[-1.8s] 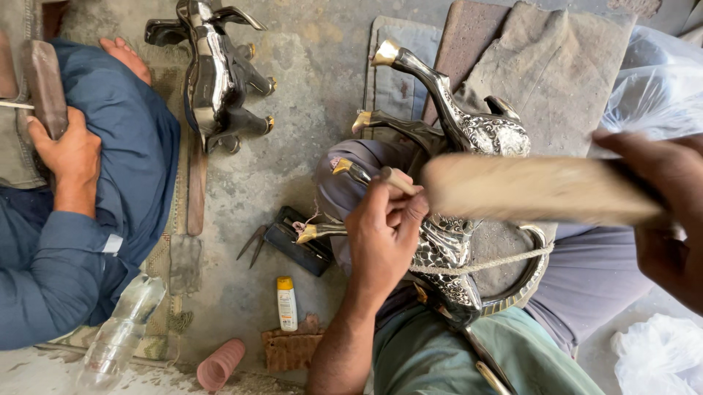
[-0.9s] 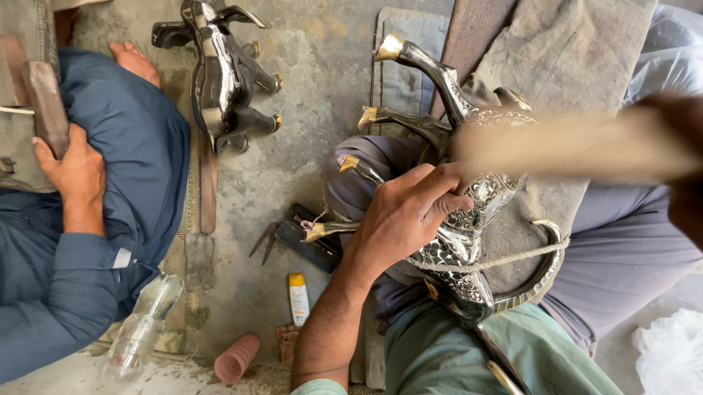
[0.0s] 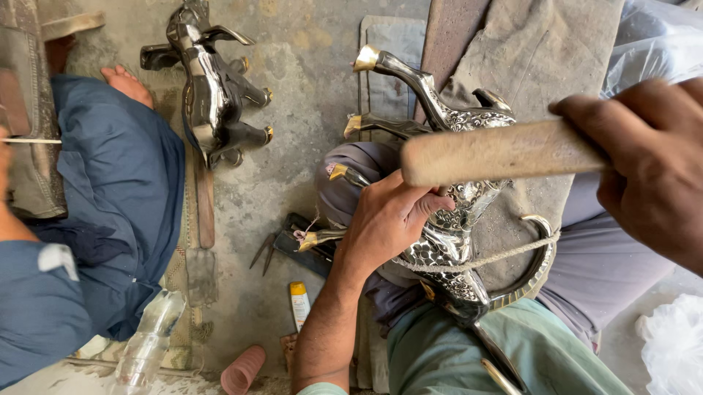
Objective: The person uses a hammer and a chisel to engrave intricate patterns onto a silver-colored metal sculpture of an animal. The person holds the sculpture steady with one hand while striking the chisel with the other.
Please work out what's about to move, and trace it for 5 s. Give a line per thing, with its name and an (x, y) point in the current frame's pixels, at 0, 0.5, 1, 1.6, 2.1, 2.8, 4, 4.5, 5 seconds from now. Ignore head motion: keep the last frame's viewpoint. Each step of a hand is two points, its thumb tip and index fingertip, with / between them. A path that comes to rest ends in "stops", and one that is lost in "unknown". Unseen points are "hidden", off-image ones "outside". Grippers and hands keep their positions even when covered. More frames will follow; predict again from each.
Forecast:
wooden mallet stick: (538, 149) (537, 151) (616, 227) (589, 225) (616, 151) (548, 193) (517, 160) (531, 168) (518, 176)
small metal chisel: (437, 180) (427, 175) (361, 205) (384, 172) (436, 163) (437, 183) (436, 191) (429, 201) (424, 212)
left hand: (452, 196)/(449, 176) (442, 197)/(429, 179) (387, 215)/(370, 201) (404, 181)/(392, 165) (445, 188)/(443, 151) (439, 187)/(446, 165) (461, 195)/(446, 191) (460, 196)/(446, 184) (454, 193)/(440, 191)
right hand: (602, 156)/(572, 104) (597, 179)/(578, 132) (577, 246)/(596, 255) (561, 239)/(579, 248) (574, 218)/(610, 180) (585, 226)/(615, 189) (578, 163)/(579, 148) (569, 181)/(572, 142) (570, 197)/(575, 143)

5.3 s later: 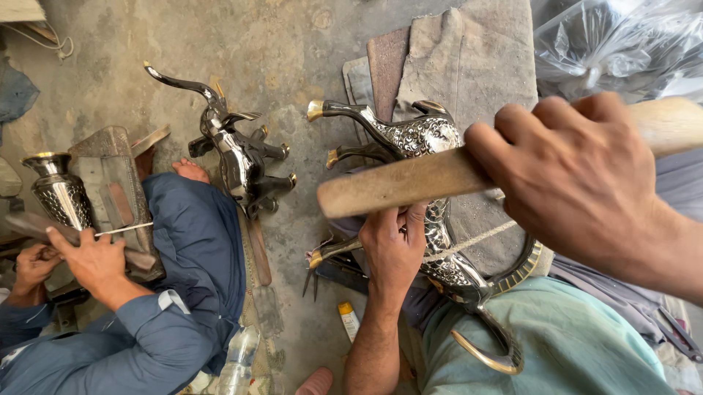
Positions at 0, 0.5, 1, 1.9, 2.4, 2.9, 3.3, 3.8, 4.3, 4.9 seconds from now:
wooden mallet stick: (478, 167) (507, 163) (546, 168) (540, 199) (561, 205) (594, 180) (555, 197) (561, 216) (562, 218) (567, 192)
small metal chisel: (402, 217) (427, 193) (387, 207) (431, 213) (434, 217) (437, 216) (436, 214) (443, 216) (449, 224) (434, 220)
left hand: (423, 201)/(412, 195) (433, 197)/(428, 180) (404, 211)/(392, 198) (431, 231)/(425, 201) (433, 233)/(430, 207) (432, 232)/(432, 206) (432, 230)/(433, 206) (426, 230)/(438, 210) (421, 232)/(446, 217) (432, 234)/(431, 209)
right hand: (500, 169)/(488, 134) (540, 183)/(541, 145) (564, 217)/(577, 167) (547, 226)/(543, 180) (569, 233)/(572, 185) (572, 234)/(576, 190) (575, 239)/(569, 197) (572, 258)/(576, 206) (583, 240)/(579, 200) (564, 235)/(560, 199)

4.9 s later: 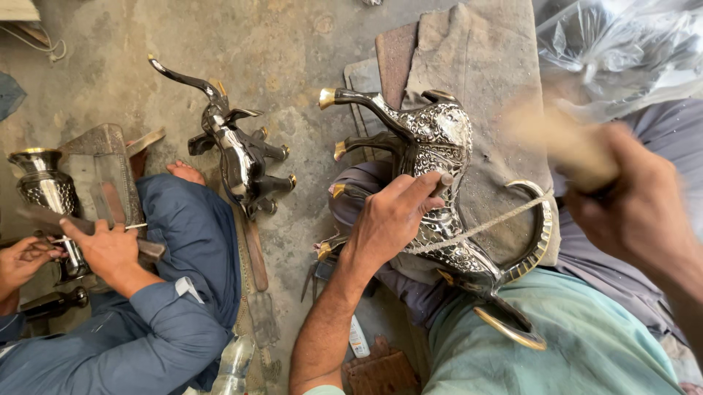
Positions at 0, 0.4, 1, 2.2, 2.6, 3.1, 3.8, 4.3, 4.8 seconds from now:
wooden mallet stick: (571, 148) (555, 169) (615, 130) (587, 209) (568, 176) (609, 153) (571, 190) (561, 209) (603, 210)
small metal chisel: (443, 184) (448, 184) (453, 185) (479, 200) (441, 186) (449, 188) (451, 192) (445, 198) (459, 201)
left hand: (440, 200)/(439, 171) (435, 200)/(446, 170) (436, 202)/(449, 176) (438, 200)/(473, 187) (444, 201)/(441, 175) (445, 205)/(446, 179) (437, 203)/(458, 175) (429, 205)/(457, 179) (437, 201)/(462, 188)
right hand: (571, 191)/(565, 155) (575, 170)/(582, 135) (590, 176)/(593, 139) (601, 205)/(613, 196) (585, 184)/(581, 159) (580, 194)/(598, 147) (582, 199)/(600, 158) (588, 219)/(605, 173) (591, 221)/(601, 197)

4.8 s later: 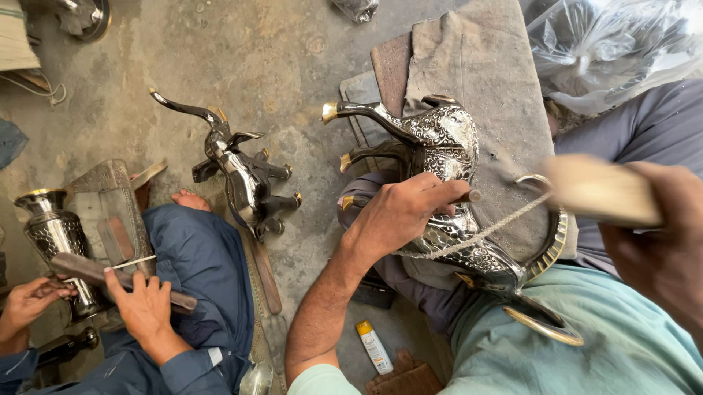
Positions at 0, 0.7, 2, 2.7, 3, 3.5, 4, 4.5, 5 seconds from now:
wooden mallet stick: (610, 193) (549, 155) (580, 164) (598, 105) (586, 101) (537, 125) (553, 132) (560, 133) (555, 125)
small metal chisel: (467, 197) (426, 187) (400, 195) (435, 197) (432, 203) (427, 212) (424, 207) (420, 201) (417, 196)
left hand: (444, 200)/(468, 184) (438, 202)/(429, 174) (419, 196)/(406, 184) (449, 190)/(436, 180) (439, 192)/(428, 179) (441, 192)/(427, 182) (445, 198)/(436, 181) (443, 198)/(439, 185) (439, 187)/(421, 181)
right hand: (599, 205)/(606, 180) (567, 176)/(570, 145) (582, 205)/(603, 171) (607, 96)/(611, 62) (573, 111)/(579, 82) (560, 124)/(550, 93) (571, 119)/(568, 95) (577, 121)/(568, 106) (581, 113)/(580, 104)

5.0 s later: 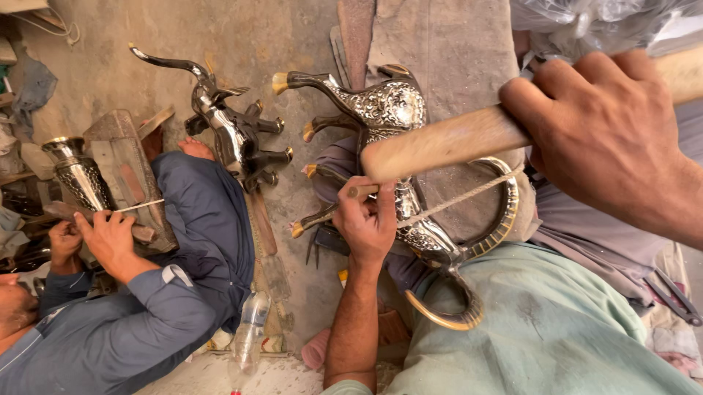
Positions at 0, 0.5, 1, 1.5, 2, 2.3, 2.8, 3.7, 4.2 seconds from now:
wooden mallet stick: (505, 127) (503, 110) (433, 131) (422, 95) (474, 124) (453, 121) (501, 108) (601, 161) (553, 106)
small metal chisel: (365, 191) (390, 182) (383, 182) (382, 179) (380, 176) (379, 175) (387, 175) (376, 167) (406, 164)
left hand: (388, 183)/(371, 175) (407, 183)/(396, 166) (404, 183)/(393, 165) (400, 180)/(392, 162) (403, 184)/(399, 163) (399, 180)/(392, 162) (401, 181)/(396, 161) (393, 173)/(380, 153) (414, 176)/(407, 151)
right hand: (538, 114)/(534, 105) (506, 120)/(503, 96) (473, 153)/(469, 118) (475, 146)/(451, 106) (483, 138)/(462, 95) (489, 134)/(469, 103) (498, 126)/(483, 92) (553, 195)/(597, 154) (548, 176)/(573, 122)

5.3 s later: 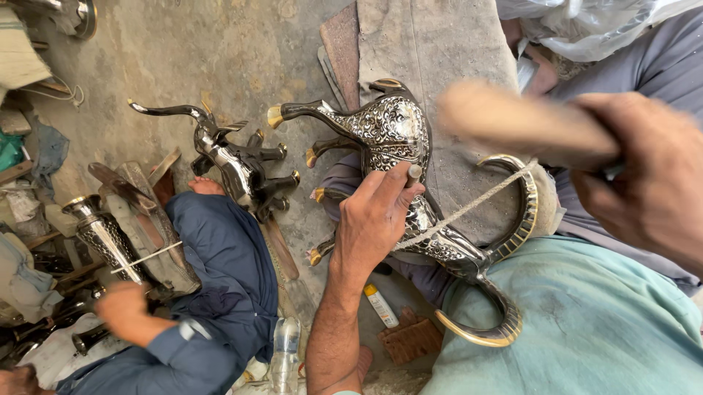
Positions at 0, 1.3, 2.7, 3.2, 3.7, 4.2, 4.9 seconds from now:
wooden mallet stick: (538, 129) (517, 145) (542, 163) (538, 161) (561, 148) (590, 118) (545, 153)
small metal chisel: (413, 176) (400, 188) hidden (431, 173) (433, 174) (427, 178) (367, 195)
left hand: (421, 188)/(409, 163) (417, 190)/(400, 172) (432, 188)/(426, 157) (433, 191)/(428, 161) (432, 191)/(429, 161) (416, 193)/(421, 163) (390, 206)/(372, 203)
right hand: (564, 167)/(571, 113) (594, 153)/(555, 102) (577, 189)/(576, 141) (578, 188)/(585, 145) (563, 183)/(589, 125) (575, 179)/(600, 123) (591, 193)/(599, 147)

